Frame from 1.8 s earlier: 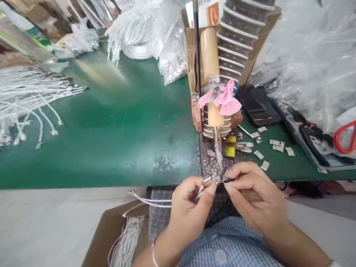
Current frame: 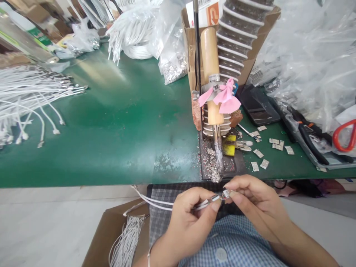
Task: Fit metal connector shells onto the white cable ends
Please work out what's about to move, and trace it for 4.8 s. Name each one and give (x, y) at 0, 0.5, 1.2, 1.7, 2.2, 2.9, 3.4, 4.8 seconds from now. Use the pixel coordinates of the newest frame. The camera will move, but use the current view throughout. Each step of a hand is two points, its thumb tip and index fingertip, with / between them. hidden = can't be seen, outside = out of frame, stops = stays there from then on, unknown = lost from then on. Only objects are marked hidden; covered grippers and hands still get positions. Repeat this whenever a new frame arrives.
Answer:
pair of white cables with metal connectors: (170, 206) (170, 202) (169, 199) stops
left hand: (216, 200)/(217, 206) (214, 190)/(213, 196) (213, 185)/(214, 190) (212, 186)/(214, 190) (211, 186)/(213, 192) (214, 186)/(213, 194) (214, 188)/(215, 194) (215, 187)/(216, 195)
right hand: (232, 196)/(226, 187) (236, 190)/(236, 191) (233, 188)/(233, 191) (233, 188)/(232, 191) (235, 187)/(233, 193) (232, 187)/(232, 194) stops

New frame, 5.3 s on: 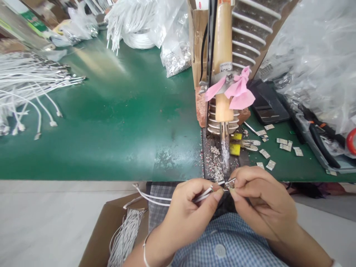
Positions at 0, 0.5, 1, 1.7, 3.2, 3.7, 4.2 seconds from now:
left hand: (219, 193)/(219, 200) (216, 190)/(217, 196) (213, 186)/(218, 189) (213, 186)/(222, 189) (217, 210)/(227, 214) (215, 206)/(223, 211) (210, 199)/(220, 201)
right hand: (237, 192)/(240, 203) (238, 194)/(241, 204) (235, 192)/(238, 202) (235, 190)/(236, 200) (235, 209)/(237, 217) (237, 201)/(231, 201) (232, 195)/(227, 197)

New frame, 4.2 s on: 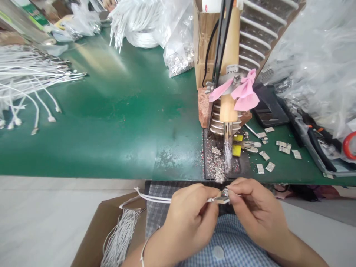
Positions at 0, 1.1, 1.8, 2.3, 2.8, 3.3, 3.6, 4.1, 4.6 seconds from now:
left hand: (211, 199)/(221, 201) (211, 199)/(219, 200) (213, 193)/(221, 196) (214, 186)/(221, 190) (216, 184)/(223, 188) (217, 185)/(223, 186) (217, 186)/(223, 190) (217, 186)/(222, 190) (214, 188)/(221, 191)
right hand: (232, 195)/(228, 197) (230, 193)/(226, 192) (250, 193)/(242, 193) (239, 191)/(239, 195) (237, 190)/(235, 192) (237, 191)/(237, 194) (237, 191)/(236, 193) (237, 191)/(236, 195) (236, 191)/(232, 196)

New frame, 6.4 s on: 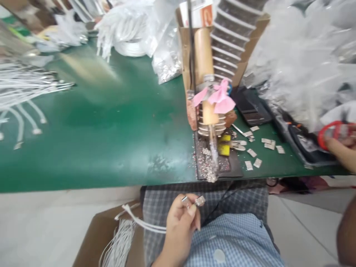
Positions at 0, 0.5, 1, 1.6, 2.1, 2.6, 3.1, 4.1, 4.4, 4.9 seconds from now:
pair of white cables with metal connectors: (163, 230) (157, 243) (155, 251) (154, 246) (155, 243) (154, 241) (154, 239) (153, 237) stops
red-handled scissors: hidden hidden (244, 253) (197, 226) (195, 220) (198, 220) (195, 220) (198, 218) (200, 219) (195, 220)
left hand: (194, 205)/(191, 213) (184, 196)/(187, 203) (184, 197)/(186, 207) (185, 198)/(190, 202) (187, 203)/(191, 204) (189, 203)/(192, 201) (190, 203)/(192, 200) (190, 202)/(194, 201) stops

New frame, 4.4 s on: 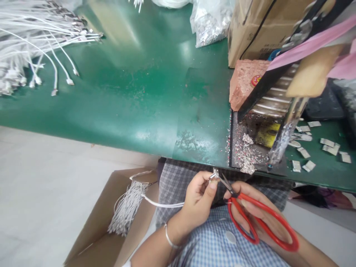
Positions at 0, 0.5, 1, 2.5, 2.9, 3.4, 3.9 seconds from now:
pair of white cables with metal connectors: (175, 205) (174, 204) (175, 202) (168, 202) (167, 201) (167, 202) (169, 205)
red-handled scissors: (244, 207) (241, 206) (243, 208) (237, 210) (233, 210) (231, 212) (234, 210)
right hand: (239, 199)/(227, 199) (237, 201)/(224, 199) (239, 202)/(225, 201) (234, 205)/(221, 201) (231, 206)/(221, 200) (229, 207)/(220, 200) (231, 203)/(220, 201)

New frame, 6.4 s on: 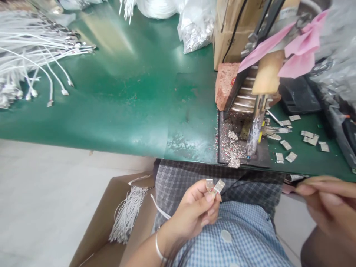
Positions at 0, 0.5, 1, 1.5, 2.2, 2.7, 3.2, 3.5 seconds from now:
pair of white cables with metal connectors: (168, 217) (173, 217) (172, 217) (179, 214) (179, 207) (178, 207) (173, 203) (173, 200)
left hand: (214, 195)/(216, 201) (224, 201)/(227, 204) (226, 204)/(227, 207) (237, 208)/(232, 227) (229, 203)/(227, 211) (226, 207)/(231, 215) (228, 215)/(232, 224) (220, 204)/(226, 211)
right hand: (317, 196)/(309, 191) (244, 202)/(229, 185) (247, 203)/(231, 191) (237, 194)/(241, 206) (241, 197)/(244, 199) (235, 202)/(239, 213) (265, 207)/(259, 214) (247, 206)/(240, 205)

